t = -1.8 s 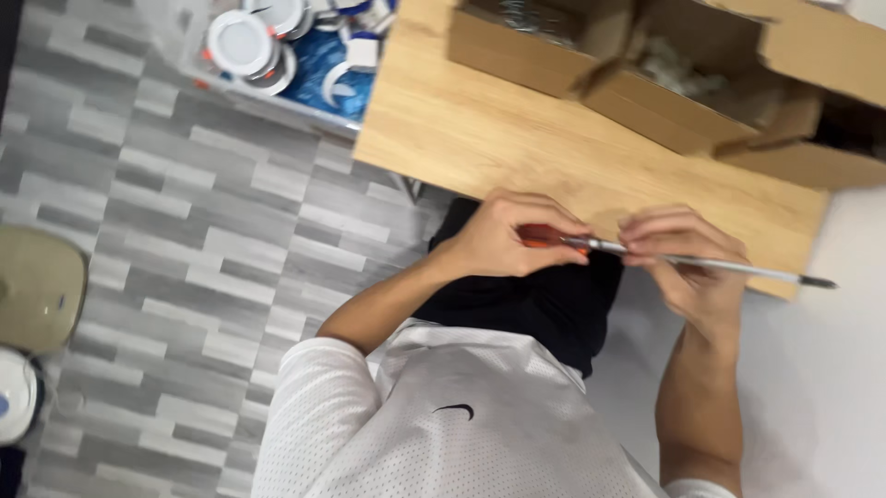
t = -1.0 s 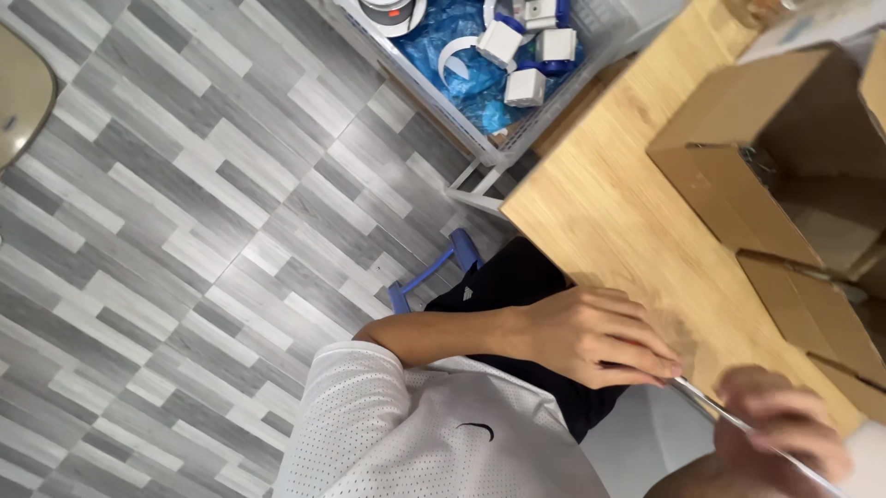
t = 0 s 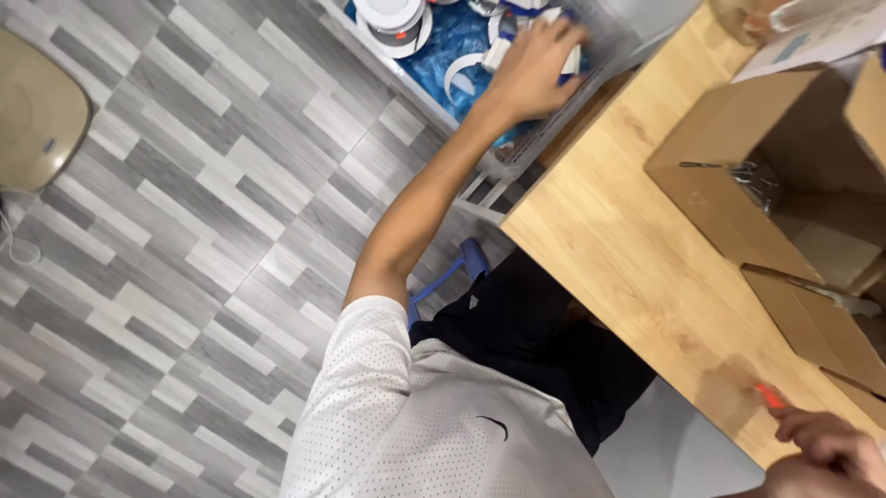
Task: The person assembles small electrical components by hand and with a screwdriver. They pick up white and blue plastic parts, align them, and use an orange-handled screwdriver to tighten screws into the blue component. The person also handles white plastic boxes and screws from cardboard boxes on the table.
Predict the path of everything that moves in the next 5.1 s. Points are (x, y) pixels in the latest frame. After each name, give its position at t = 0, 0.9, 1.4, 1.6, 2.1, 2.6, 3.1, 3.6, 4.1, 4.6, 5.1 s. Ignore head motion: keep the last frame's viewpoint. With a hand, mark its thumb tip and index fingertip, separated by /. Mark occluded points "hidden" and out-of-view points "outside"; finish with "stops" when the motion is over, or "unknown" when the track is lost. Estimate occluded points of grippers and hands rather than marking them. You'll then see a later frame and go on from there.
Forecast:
orange-handled screwdriver: (796, 419) (795, 408) (812, 408) (823, 429) (831, 427) stops
white and blue plastic socket: (531, 99) (535, 90) (579, 244) (676, 351) (754, 417) (739, 390) (762, 398) hidden hidden hidden (751, 385)
left hand: (584, 77)/(584, 41) (547, 107)/(546, 65) (577, 253)/(584, 187) (666, 354)/(693, 294) (722, 449)/(812, 427) (800, 439)/(826, 435) (817, 436)/(840, 453) (819, 451)/(818, 454) (815, 470)/(823, 448) (832, 453)/(829, 438) (818, 440)/(806, 430)
right hand: (790, 454)/(812, 472) (730, 386)/(800, 394) (758, 395)/(807, 402) (772, 406)/(825, 422) (709, 417)/(779, 390) (700, 401)/(759, 375) (734, 410)/(786, 380) (746, 413)/(790, 384) (736, 406)/(788, 386) (727, 404)/(780, 383) (722, 398)/(785, 381)

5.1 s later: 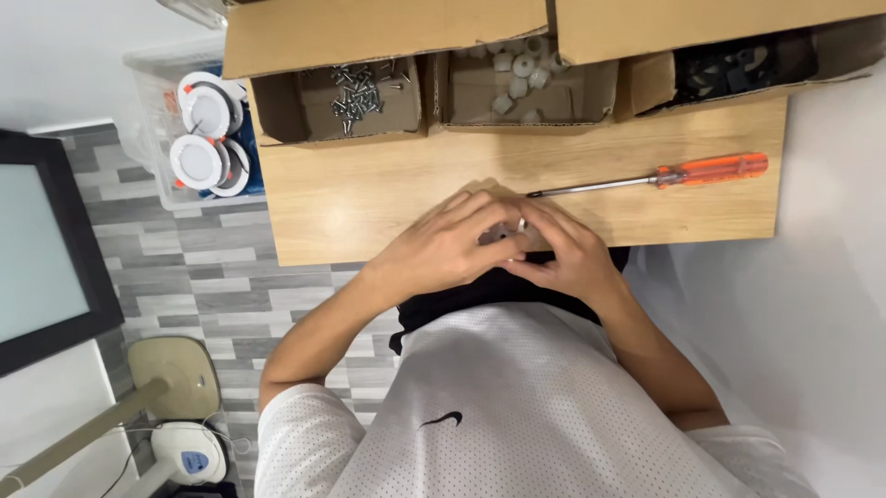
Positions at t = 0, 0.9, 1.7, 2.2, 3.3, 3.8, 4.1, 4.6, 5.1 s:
orange-handled screwdriver: (648, 180) (648, 180) (648, 180) (651, 181) (632, 235) (626, 234) (626, 236) (621, 232) (617, 235)
white and blue plastic socket: (501, 230) (495, 236) (493, 229) (494, 241) (471, 201) stops
small white plastic cap: hidden (493, 194) (486, 135) (481, 92) stops
left hand: (522, 248)/(520, 243) (494, 209)/(496, 209) (480, 142)/(490, 136) (474, 255)/(507, 267) (502, 222)/(479, 183) (504, 224)/(486, 181) stops
right hand: (499, 255)/(518, 204) (493, 256)/(509, 204) (497, 277)/(512, 198) (682, 193)/(703, 163) (701, 243)/(698, 230) (694, 234)/(687, 225) (691, 228)/(676, 238) (665, 251)/(677, 229) (667, 237)/(665, 223)

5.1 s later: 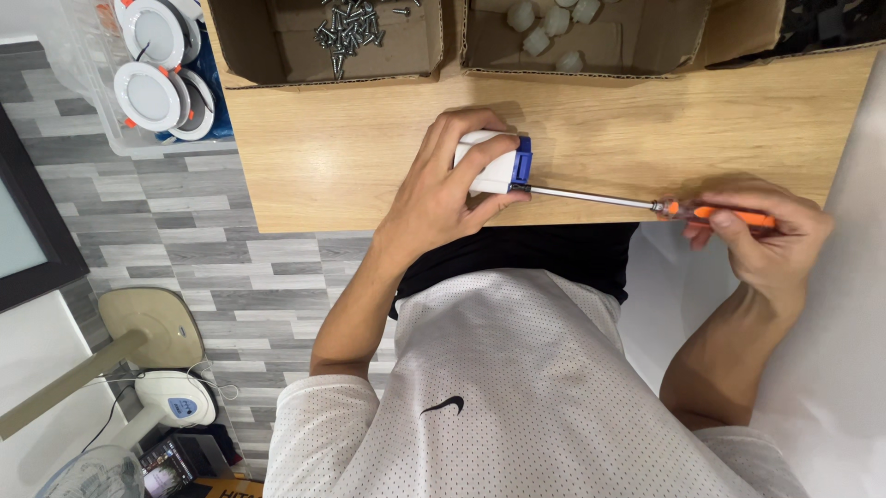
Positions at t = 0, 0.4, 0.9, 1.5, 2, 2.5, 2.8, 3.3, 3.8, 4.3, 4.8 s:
orange-handled screwdriver: (649, 205) (651, 199) (655, 203) (656, 206) (657, 208) (660, 205) (662, 209) (661, 206) (664, 202) (660, 204) (672, 206)
left hand: (530, 195)/(515, 141) (530, 193)/(514, 141) (530, 192)/(516, 140) (531, 195)/(516, 140) (532, 192)/(517, 138) (532, 190)/(517, 138) (532, 187)/(515, 139) (531, 188)/(517, 137) (530, 189)/(515, 139) (512, 189)/(509, 141) (528, 192)/(524, 182)
right hand: (711, 210)/(708, 193) (695, 232)/(720, 203) (709, 217)/(726, 203) (716, 220)/(727, 195) (727, 200)/(719, 195) (707, 240)/(728, 181) (723, 223)/(735, 196) (745, 195)/(723, 197) (730, 244)/(730, 183) (704, 225)/(729, 220) (722, 228)/(745, 222)

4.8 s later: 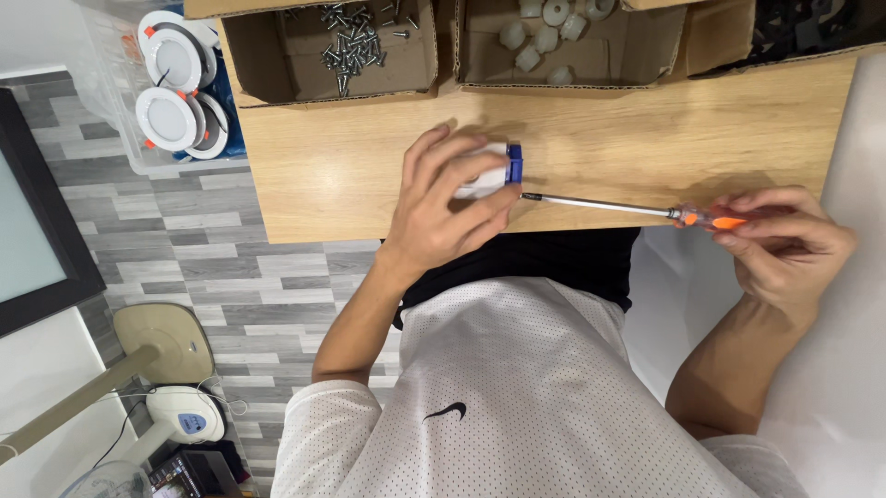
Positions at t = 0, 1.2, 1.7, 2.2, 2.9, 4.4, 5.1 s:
orange-handled screwdriver: (663, 212) (684, 193) (667, 202) (661, 202) stops
left hand: (522, 201)/(518, 191) (519, 195)/(518, 167) (520, 196)/(518, 175) stops
right hand: (716, 233)/(738, 227) (781, 204)/(793, 191) (757, 209)/(767, 196) (758, 195)/(739, 199) (704, 225)/(725, 221) (754, 183)/(713, 184) (751, 211)/(717, 182)

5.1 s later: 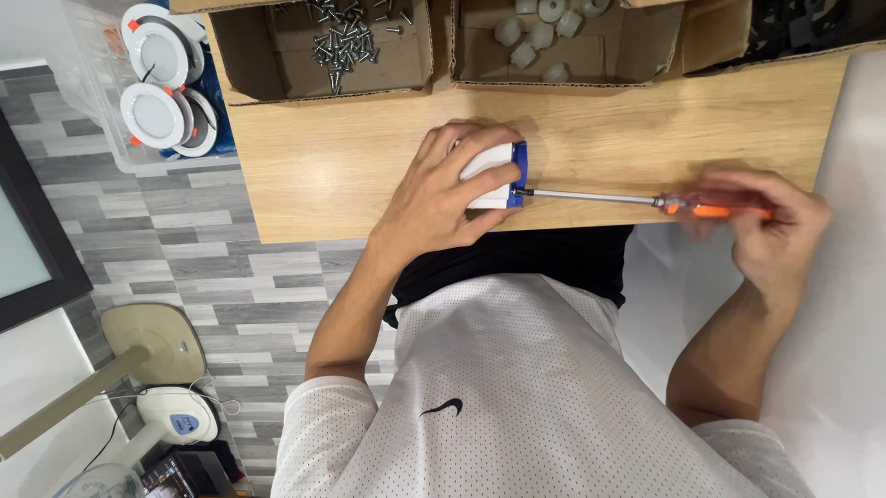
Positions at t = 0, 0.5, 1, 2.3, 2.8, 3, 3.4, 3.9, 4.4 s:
orange-handled screwdriver: (649, 201) (658, 201) (657, 202) (652, 203) (658, 203) (667, 203) (676, 197) (680, 183) (684, 193)
small metal screw: hidden (515, 193) (515, 192) (512, 190) (513, 190) (527, 193) (389, 77) hidden hidden
left hand: (516, 202)/(515, 174) (514, 198)/(516, 175) (511, 195)/(515, 171) (512, 191)/(513, 174) (519, 189)/(516, 178) (526, 190)/(521, 189) (386, 81)/(373, 84) (511, 208)/(494, 135) (520, 197)/(506, 149)
right hand: (744, 205)/(711, 177) (703, 220)/(741, 202) (723, 205)/(733, 188) (743, 193)/(709, 181) (711, 231)/(733, 214) (720, 230)/(743, 215) (735, 228)/(761, 211) (785, 207)/(775, 187) (806, 206)/(788, 193)

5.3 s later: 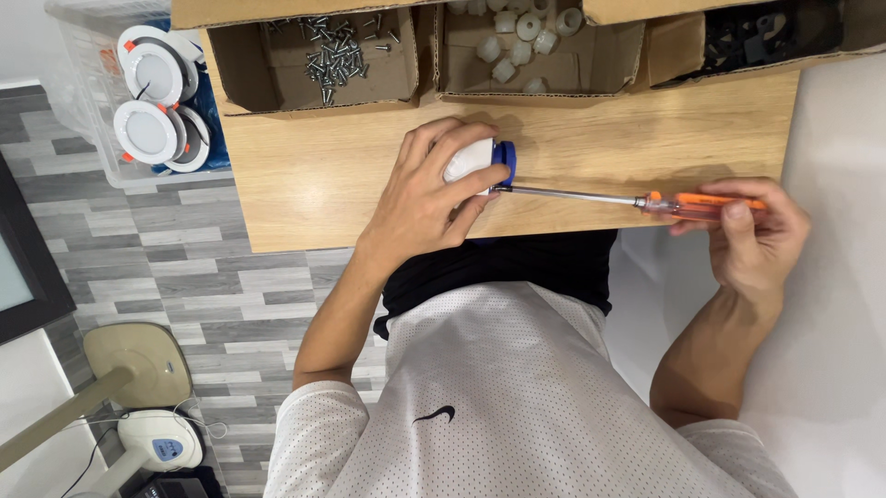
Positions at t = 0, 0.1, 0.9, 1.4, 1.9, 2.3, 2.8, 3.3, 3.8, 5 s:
orange-handled screwdriver: (631, 201) (630, 206) (625, 203) (627, 199) (626, 196) (621, 189) (627, 173) (626, 169) (615, 159) (635, 164)
white and blue plastic socket: (480, 163) (481, 163) (483, 163) (484, 163) (484, 163) (486, 163) (489, 151) (484, 156) (479, 148) (492, 140)
small metal screw: hidden hidden hidden hidden (494, 185) (494, 177) (495, 167) (491, 157) (484, 149) (505, 151)
left hand: (496, 189)/(504, 173) (488, 185)/(507, 172) (487, 187)/(511, 171) (486, 188)/(511, 170) (490, 188)/(511, 169) (499, 185)/(513, 166) (490, 175)/(518, 155) (491, 176)/(515, 157) (487, 166)/(508, 149) (503, 163)/(520, 147)
right hand: (729, 202)/(711, 191) (719, 201)/(697, 207) (691, 226)/(690, 182) (674, 218)/(706, 204) (690, 202)/(699, 193) (699, 170)/(682, 186) (701, 176)/(697, 153) (676, 186)/(700, 172) (672, 159)/(687, 148) (697, 169)/(700, 161)

